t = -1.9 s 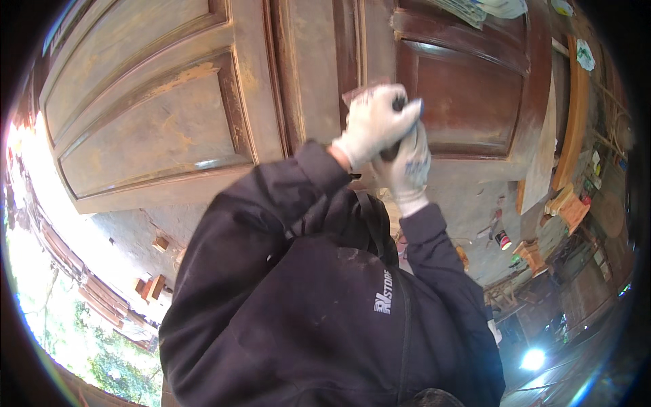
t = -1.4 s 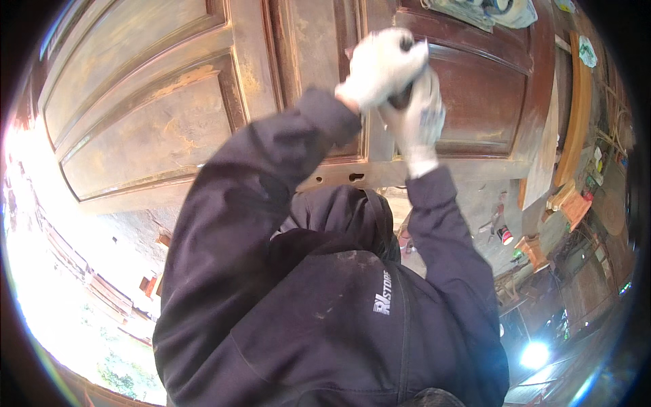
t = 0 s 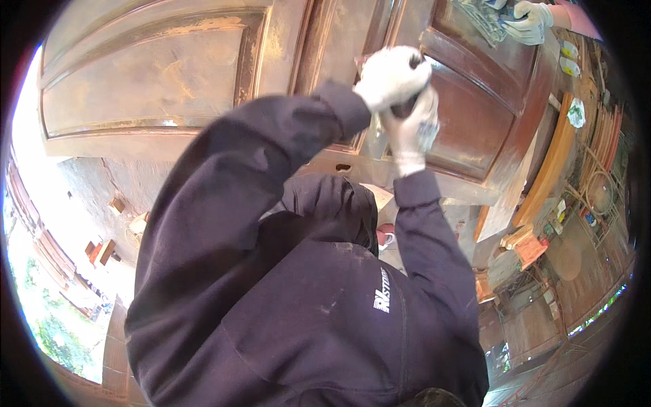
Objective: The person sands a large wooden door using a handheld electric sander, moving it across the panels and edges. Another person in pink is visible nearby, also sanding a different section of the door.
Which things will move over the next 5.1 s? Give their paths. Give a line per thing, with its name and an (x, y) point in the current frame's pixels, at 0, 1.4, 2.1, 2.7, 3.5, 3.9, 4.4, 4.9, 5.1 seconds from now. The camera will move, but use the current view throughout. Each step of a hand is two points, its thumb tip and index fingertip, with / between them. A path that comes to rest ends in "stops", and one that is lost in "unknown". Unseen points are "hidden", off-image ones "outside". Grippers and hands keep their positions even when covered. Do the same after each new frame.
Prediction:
blue and grey electric sander: (401, 98) (426, 138) (472, 167) (441, 140) (488, 148) (441, 154) (490, 175) (439, 157) (414, 149)
left hand: (432, 65)/(421, 64) (437, 104)/(431, 110) (484, 141)/(479, 141) (437, 113)/(432, 107) (481, 161)/(481, 141) (425, 151)/(425, 142) (481, 168)/(480, 166) (427, 150)/(425, 146) (405, 142)/(406, 133)
right hand: (381, 98)/(423, 77) (413, 148)/(437, 118) (474, 172)/(485, 150) (439, 154)/(447, 124) (493, 140)/(511, 120) (449, 174)/(450, 143) (491, 189)/(499, 168) (447, 173)/(449, 149) (430, 168)/(429, 142)

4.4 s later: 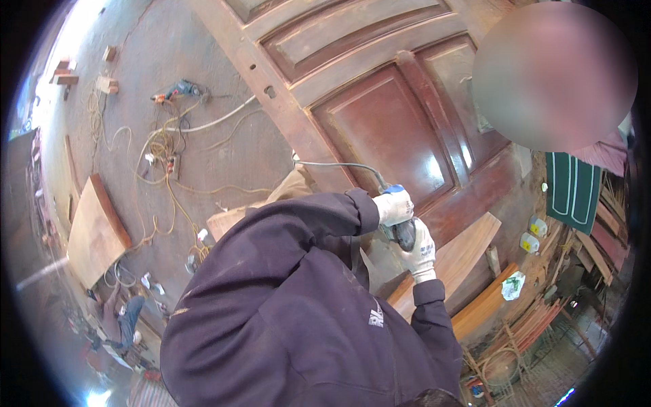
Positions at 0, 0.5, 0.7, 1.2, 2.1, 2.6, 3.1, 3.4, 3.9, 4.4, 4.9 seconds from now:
blue and grey electric sander: (401, 224) (357, 143) (339, 113) (400, 216) (407, 94) (346, 122) (422, 105) (358, 129) (410, 95) (342, 125) (419, 105)
left hand: (394, 213)/(394, 210) (350, 135)/(351, 132) (336, 109)/(343, 105) (397, 205)/(394, 203) (400, 83)/(401, 78) (346, 116)/(351, 113) (414, 99)/(416, 91) (350, 127)/(355, 122) (401, 90)/(404, 83) (340, 125)/(346, 120) (412, 102)/(415, 93)
right hand: (394, 241)/(414, 217) (356, 161)/(371, 131) (342, 135)/(356, 105) (393, 230)/(413, 207) (403, 101)/(420, 81) (347, 131)/(365, 111) (415, 106)/(433, 99) (353, 134)/(377, 120) (405, 97)/(423, 91) (336, 135)/(362, 122) (416, 104)/(434, 100)

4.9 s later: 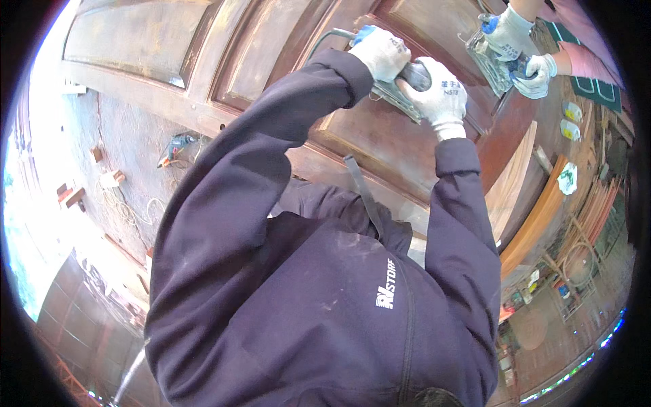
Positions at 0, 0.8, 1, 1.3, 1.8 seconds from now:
blue and grey electric sander: (403, 77) (379, 90) (400, 104) (451, 126) (435, 111)
left hand: (393, 75)/(392, 61) (353, 85)/(347, 66) (378, 96)/(383, 72) (434, 120)/(441, 100) (410, 101)/(411, 86)
right hand: (398, 83)/(416, 65) (360, 87)/(384, 77) (392, 100)/(413, 94) (450, 131)/(467, 123) (434, 116)/(449, 109)

